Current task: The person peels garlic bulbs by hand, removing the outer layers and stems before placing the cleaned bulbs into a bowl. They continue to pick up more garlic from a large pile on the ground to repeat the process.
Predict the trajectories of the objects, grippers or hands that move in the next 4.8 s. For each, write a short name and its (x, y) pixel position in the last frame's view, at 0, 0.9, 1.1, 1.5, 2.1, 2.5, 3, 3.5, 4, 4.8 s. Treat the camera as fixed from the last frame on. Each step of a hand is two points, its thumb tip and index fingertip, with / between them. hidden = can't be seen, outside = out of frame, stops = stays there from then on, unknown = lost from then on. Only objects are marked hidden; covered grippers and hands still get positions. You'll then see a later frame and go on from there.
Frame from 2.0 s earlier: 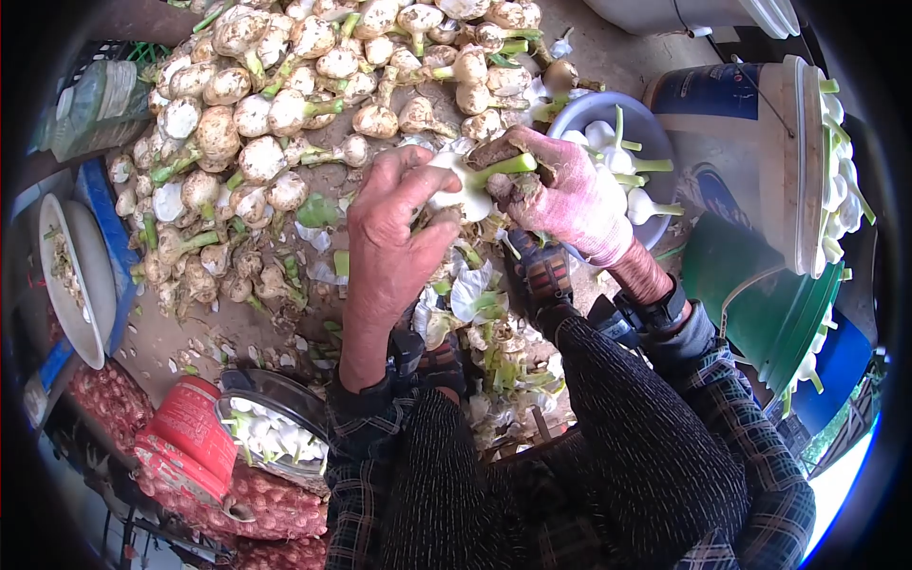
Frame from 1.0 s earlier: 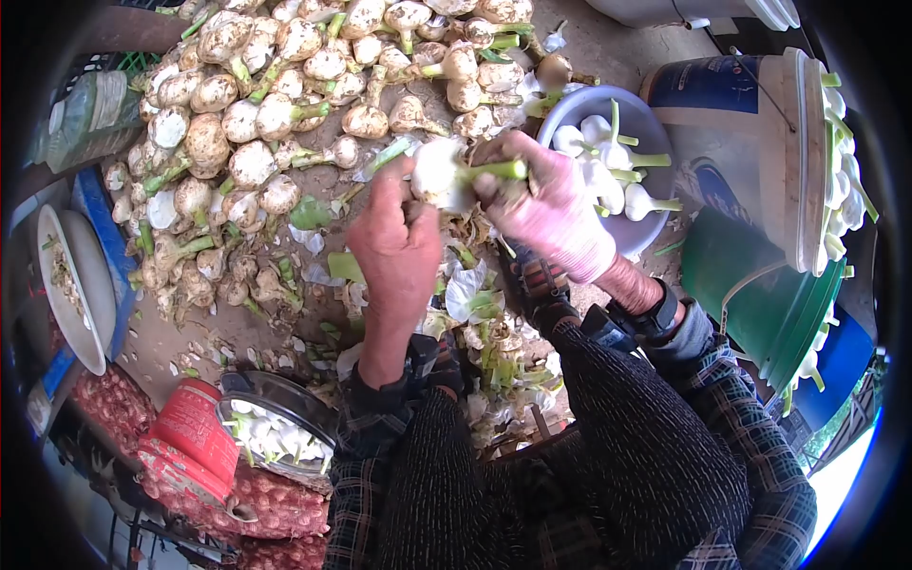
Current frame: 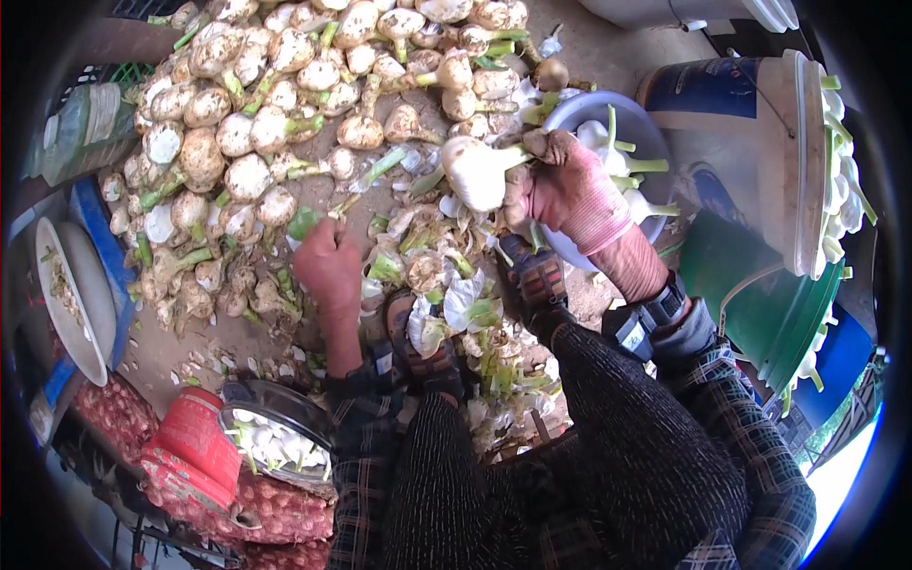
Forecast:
large white garlic bulb with green stem: (476, 172) (487, 162) (473, 175) (454, 219) (439, 248) (471, 240) (470, 216) (506, 152) (503, 157) (535, 160)
left hand: (347, 234)/(343, 225) (513, 200)/(469, 122) (503, 211)/(451, 138) (425, 209)/(434, 179) (405, 250)/(446, 207) (429, 197)/(453, 191) (427, 173)/(416, 199) (426, 284)/(414, 274) (500, 211)/(480, 210) (508, 175)/(507, 145)
right hand: (545, 128)/(514, 149) (537, 132)/(510, 142) (521, 150)/(509, 160) (507, 203)/(508, 211) (534, 208)/(486, 180) (534, 217)/(524, 219) (529, 172)/(522, 193) (566, 131)/(544, 142) (564, 130)/(534, 144) (587, 132)/(557, 127)

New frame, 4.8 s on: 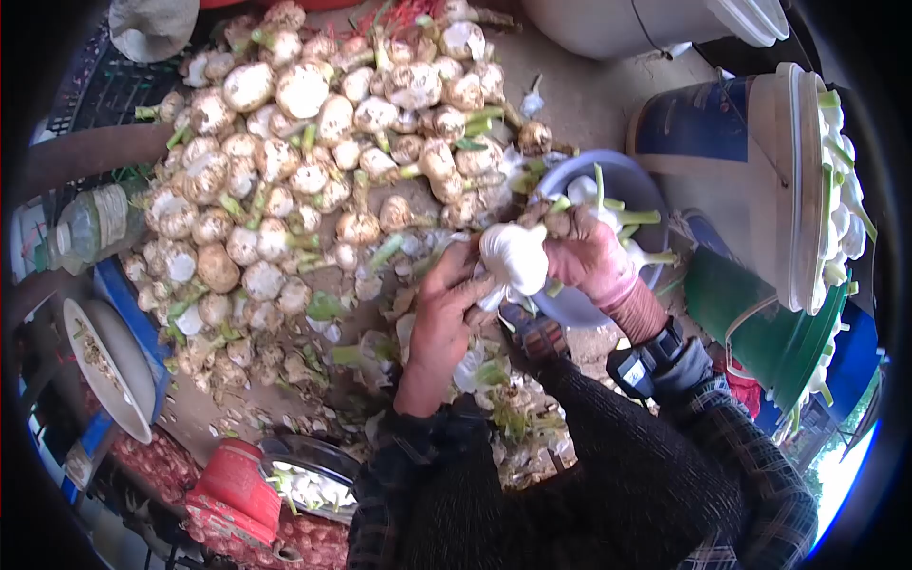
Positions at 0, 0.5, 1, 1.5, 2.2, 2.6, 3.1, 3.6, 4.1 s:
large white garlic bulb with green stem: (514, 256) (540, 228) (560, 274) (525, 310) (501, 369) (499, 368) (496, 367) (508, 351) (510, 328)
garlic bulb with thick green stem: hidden hidden hidden (412, 241) (428, 344) (401, 374) (404, 357) (442, 311) (494, 277)
left hand: (489, 278)/(490, 240) (567, 357)/(558, 335) (352, 149)/(348, 102) (437, 263)/(397, 227) (453, 360)/(412, 315) (350, 351)/(403, 323) (368, 352)/(403, 322) (407, 350)/(409, 348) (305, 350)/(281, 336)
right hand: (564, 220)/(535, 218) (584, 200)/(565, 189) (575, 211)/(550, 205) (488, 257)/(461, 225) (466, 327)/(474, 328) (458, 352)/(449, 344) (474, 323)/(431, 293) (488, 281)/(484, 289) (541, 209)/(506, 218)

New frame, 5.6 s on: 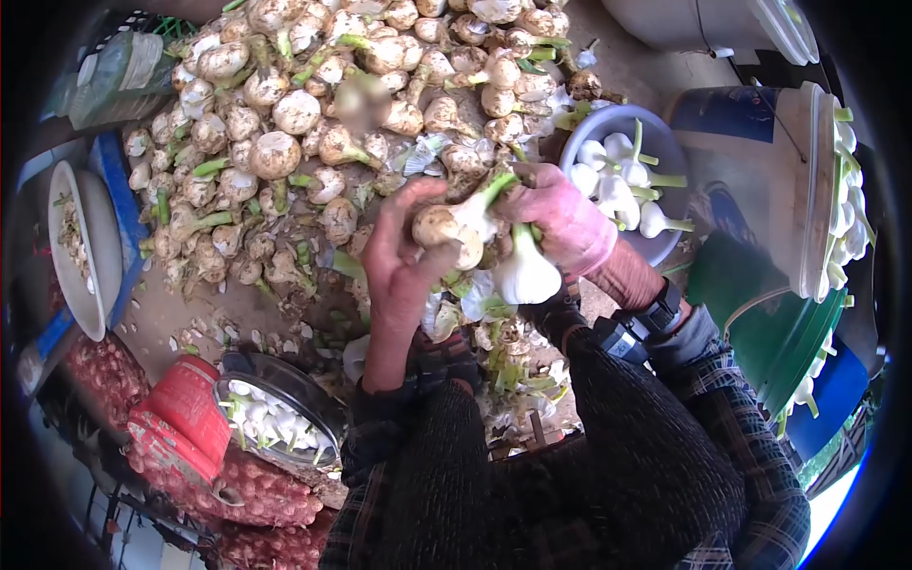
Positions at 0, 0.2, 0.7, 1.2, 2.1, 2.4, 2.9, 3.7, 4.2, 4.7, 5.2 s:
large white garlic bulb with green stem: (526, 274) (529, 264) (542, 286) (581, 234) (537, 278) (577, 274) (811, 421) hidden hidden hidden hidden
garlic bulb with green stem: (450, 232) (440, 250) (454, 243) (528, 160) (478, 188) (516, 190) (841, 356) hidden hidden hidden hidden
round garlic bulb with green stem: (339, 219) (339, 219) (339, 219) (339, 219) (339, 219) (339, 219) (370, 238) (443, 281) (457, 264) (438, 221) (430, 264)
left hand: (448, 241)/(431, 182) (410, 226)/(454, 205) (422, 224)/(440, 195) (441, 285)/(438, 271) (449, 216)/(449, 176) (403, 235)/(407, 228) (313, 238)/(289, 226) (441, 329)/(435, 250) (454, 308)/(454, 231) (439, 212)/(431, 165) (410, 223)/(449, 219)
right hand: (507, 234)/(497, 222) (495, 219)/(492, 205) (514, 237)/(489, 207) (561, 193)/(553, 158) (534, 189)/(517, 163) (587, 182)/(563, 178) (859, 384)/(852, 365) (578, 253)/(512, 247) (514, 230)/(501, 250) (502, 201)/(487, 215) (461, 227)/(442, 195)

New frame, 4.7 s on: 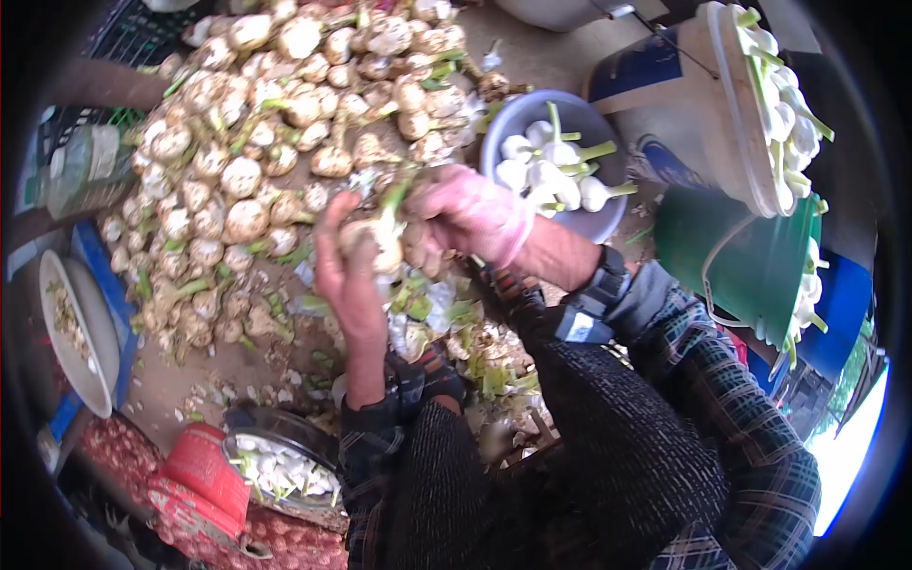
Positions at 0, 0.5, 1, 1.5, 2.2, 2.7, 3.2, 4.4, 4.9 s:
round garlic bulb with green stem: (372, 244) (378, 286) (404, 286) (426, 241) (539, 176) (523, 165) (523, 165) hidden hidden
small garlic bulb with green stem: (326, 282) (326, 282) (326, 282) (326, 282) (362, 271) (395, 261) (382, 248) (349, 299) (395, 209)
left hand: (361, 233)/(347, 195) (349, 252)/(383, 240) (380, 252)/(389, 241) (427, 294)/(419, 292) (339, 286)/(320, 265) (367, 242)/(375, 236) (410, 264)/(359, 229) (333, 295)/(351, 262) (344, 315)/(336, 308)
right hand: (409, 209)/(404, 225) (389, 243)/(364, 219) (416, 252)/(403, 241) (442, 182)/(446, 199) (569, 158)/(561, 145) (402, 254)/(399, 232) (399, 214)/(408, 241) (384, 279)/(369, 260) (428, 216)/(428, 230)

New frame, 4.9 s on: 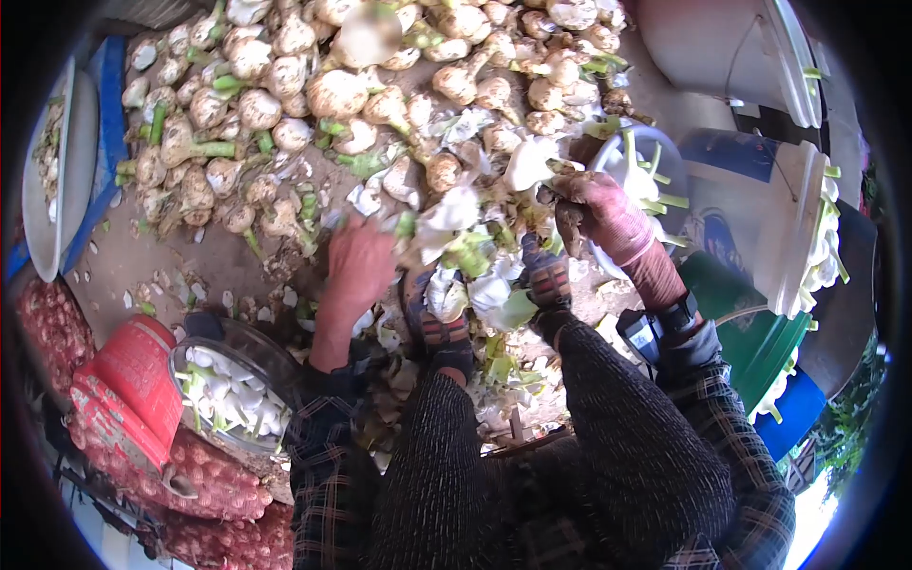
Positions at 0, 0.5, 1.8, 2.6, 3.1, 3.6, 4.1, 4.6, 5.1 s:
small garlic bulb with green stem: (530, 165) (540, 187) (673, 168) stops
garlic bulb with slim stem: (443, 171) hidden (466, 189) (505, 223) (450, 209) (478, 222) (483, 244) (526, 179) (642, 207)
left hand: (399, 248)/(391, 237) (522, 210)/(514, 194) (476, 201)/(461, 164) (505, 234)/(507, 191) (420, 190)/(472, 191) (468, 207)/(486, 182) (488, 206)/(501, 181) (422, 244)/(421, 241) (498, 155)/(497, 135)
right hand: (563, 189)/(546, 200) (586, 213)/(562, 214) (598, 200)/(557, 202) (569, 208)/(557, 219) (529, 209)/(523, 171) (551, 219)/(518, 183) (529, 218)/(511, 203) (591, 159)/(574, 165) (685, 208)/(671, 202)

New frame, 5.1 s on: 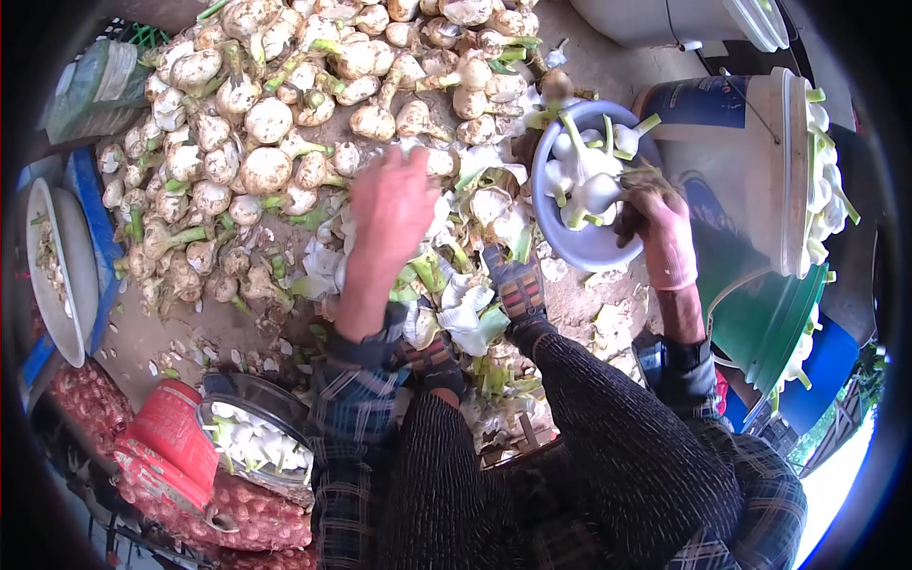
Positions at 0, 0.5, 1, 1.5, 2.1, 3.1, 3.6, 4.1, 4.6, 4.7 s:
small garlic bulb with short stem: (439, 162) (462, 210) (450, 218) (424, 228) (429, 213) (587, 172) stops
dirty garlic bulb with long stem: (311, 170) (311, 170) (311, 170) (311, 170) (311, 170) (359, 208) (393, 235) (417, 247) (409, 243) (410, 244)
left hand: (421, 185)/(415, 165) (450, 192)/(443, 181) (475, 240)/(442, 193) (392, 207)/(433, 206) (423, 214)/(432, 188) (345, 188)/(350, 156) (390, 198)/(388, 169) (436, 228)/(418, 195) (425, 255)/(401, 212) (410, 245)/(394, 205)
right hand: (639, 187)/(623, 183) (479, 216)/(483, 183) (491, 198)/(466, 178) (472, 220)/(452, 197) (475, 202)/(449, 179) (629, 171)/(610, 164) (465, 232)/(445, 201) (442, 226)/(453, 244) (451, 222)/(450, 240) (447, 227)/(440, 231)

